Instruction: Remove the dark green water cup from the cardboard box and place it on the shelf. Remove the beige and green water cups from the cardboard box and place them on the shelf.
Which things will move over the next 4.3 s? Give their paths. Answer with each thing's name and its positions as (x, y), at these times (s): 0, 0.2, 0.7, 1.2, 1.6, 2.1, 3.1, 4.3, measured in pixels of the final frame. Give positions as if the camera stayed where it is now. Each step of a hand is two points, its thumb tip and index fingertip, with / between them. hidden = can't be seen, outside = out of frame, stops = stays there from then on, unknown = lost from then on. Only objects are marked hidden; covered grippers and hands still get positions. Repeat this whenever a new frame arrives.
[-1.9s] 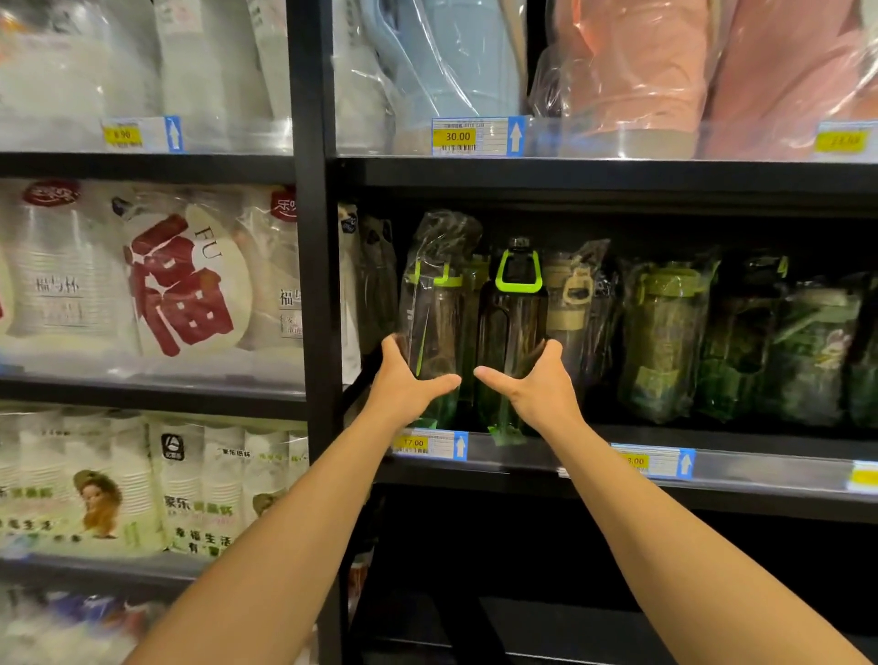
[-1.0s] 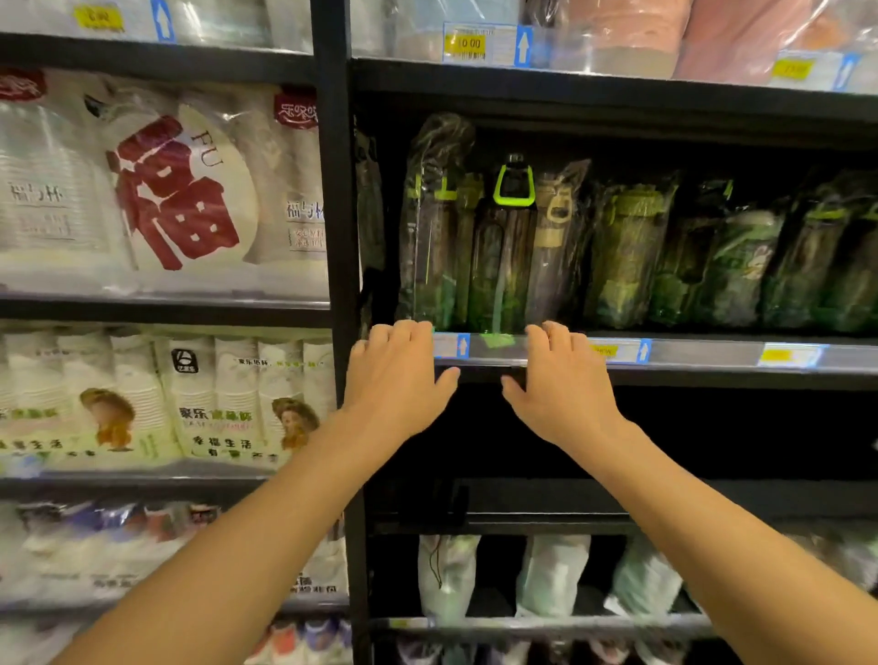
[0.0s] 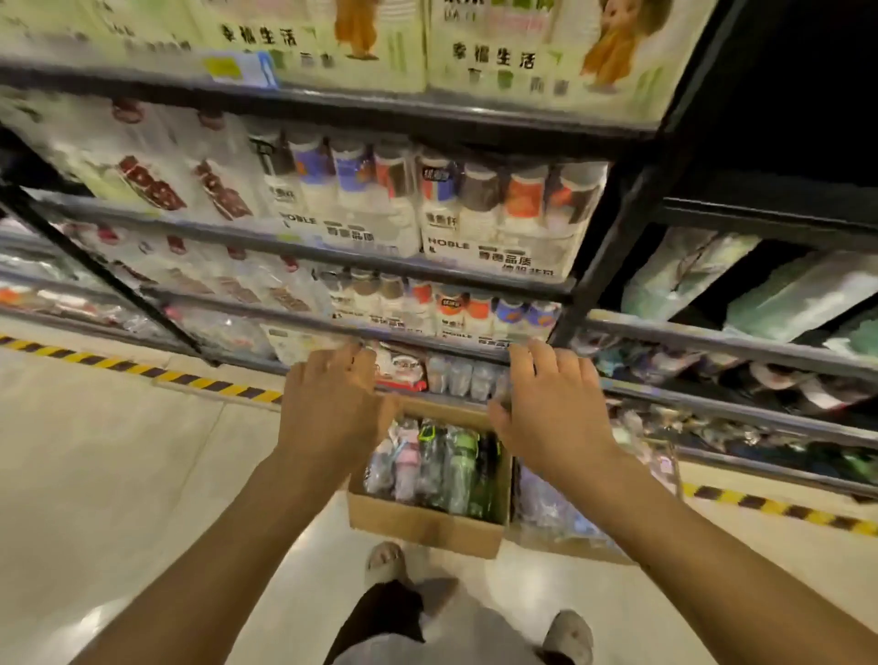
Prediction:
bagged clear bottle with beige lid: (380, 463) (380, 463) (380, 463) (380, 452) (382, 453) (379, 423) (758, 120) hidden
bagged clear bottle with light green lid: (462, 469) (462, 469) (462, 469) (458, 469) (459, 473) (464, 439) outside hidden
left hand: (392, 392)/(368, 362) (354, 420)/(340, 396) (396, 461)/(387, 448) (396, 463)/(366, 449) (393, 463)/(369, 453) (390, 437)/(370, 420) (783, 226)/(703, 59) unknown
right hand: (491, 392)/(516, 344) (434, 433)/(459, 406) (430, 464)/(450, 455) (441, 472)/(475, 468) (446, 474)/(469, 471) (452, 447)/(467, 431) outside unknown

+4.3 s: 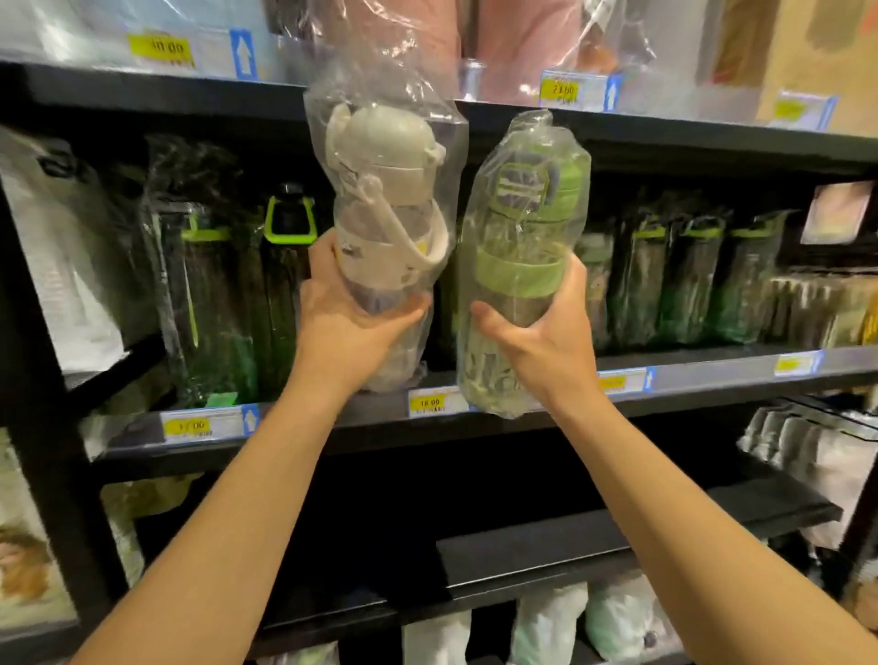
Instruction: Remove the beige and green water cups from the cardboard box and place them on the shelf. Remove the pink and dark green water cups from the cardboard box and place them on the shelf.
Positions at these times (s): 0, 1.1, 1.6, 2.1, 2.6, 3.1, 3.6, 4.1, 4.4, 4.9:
bagged clear bottle with beige lid: (384, 247) (386, 296) stops
bagged clear bottle with light green lid: (519, 271) (453, 289) (459, 287) stops
left hand: (426, 295)/(356, 236) (419, 318)/(350, 292) (418, 335)/(348, 306) (388, 408)/(350, 382) outside unknown
right hand: (473, 301)/(537, 248) (432, 300)/(459, 309) (438, 303)/(491, 288) (454, 408)/(492, 373) outside outside outside outside outside outside

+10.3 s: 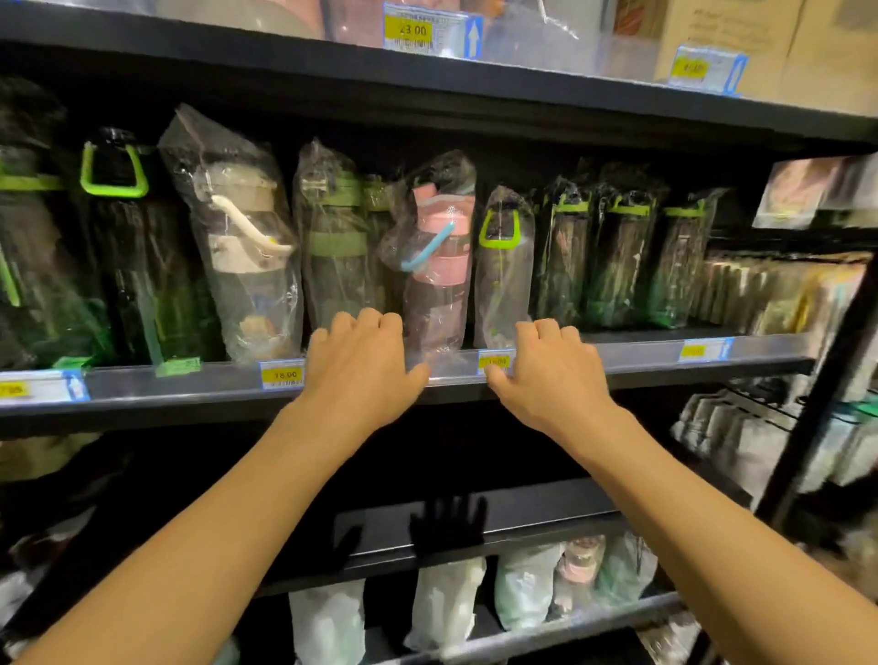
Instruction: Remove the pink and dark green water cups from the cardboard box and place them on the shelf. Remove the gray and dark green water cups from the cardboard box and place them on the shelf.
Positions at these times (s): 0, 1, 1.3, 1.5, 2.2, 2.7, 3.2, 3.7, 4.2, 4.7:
left hand: (426, 363)/(388, 338) outside outside outside outside outside outside outside outside outside
right hand: (490, 363)/(522, 339) outside outside outside outside outside outside outside outside unknown

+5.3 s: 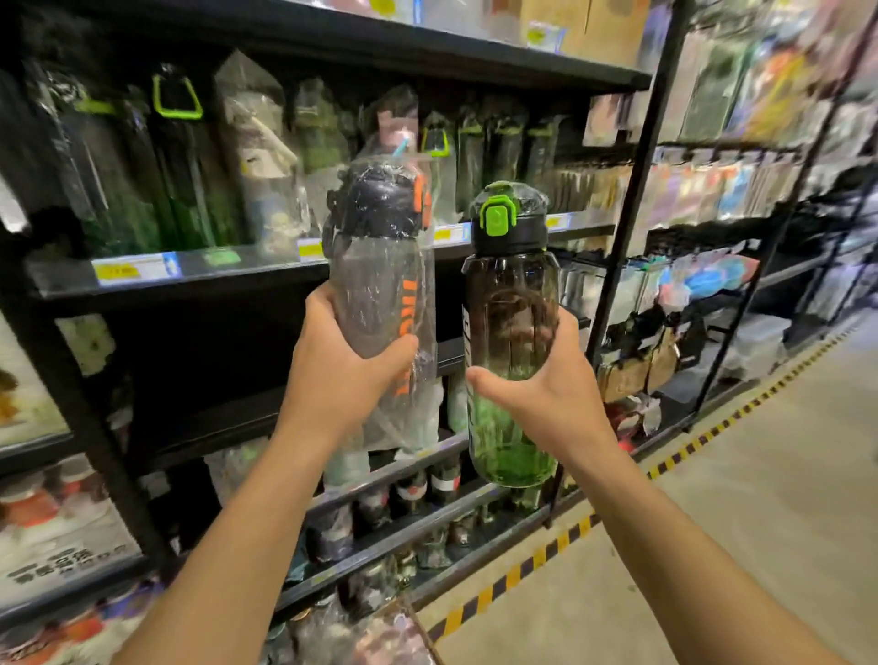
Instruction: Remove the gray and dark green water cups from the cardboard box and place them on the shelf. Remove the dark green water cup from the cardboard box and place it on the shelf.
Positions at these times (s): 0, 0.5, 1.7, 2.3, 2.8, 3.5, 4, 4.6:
bagged gray bottle with orange lettering: (383, 302) (497, 193) (508, 136) (500, 166) (503, 166) (525, 163) hidden hidden
dark green bottle with lime lid button: (510, 336) (570, 235) (550, 140) (530, 161) (534, 162) (559, 155) hidden hidden
left hand: (414, 340)/(355, 286) (516, 223)/(483, 195) (516, 162)/(491, 141) (502, 182)/(477, 172) (508, 185)/(464, 168) (499, 222)/(470, 214) (368, 402)/(295, 401) outside
right hand: (462, 372)/(527, 306) (541, 260)/(577, 217) (530, 162)/(549, 137) (511, 178)/(533, 173) (517, 180)/(531, 169) (530, 221)/(535, 207) (419, 362)/(404, 315) outside/(72, 614)

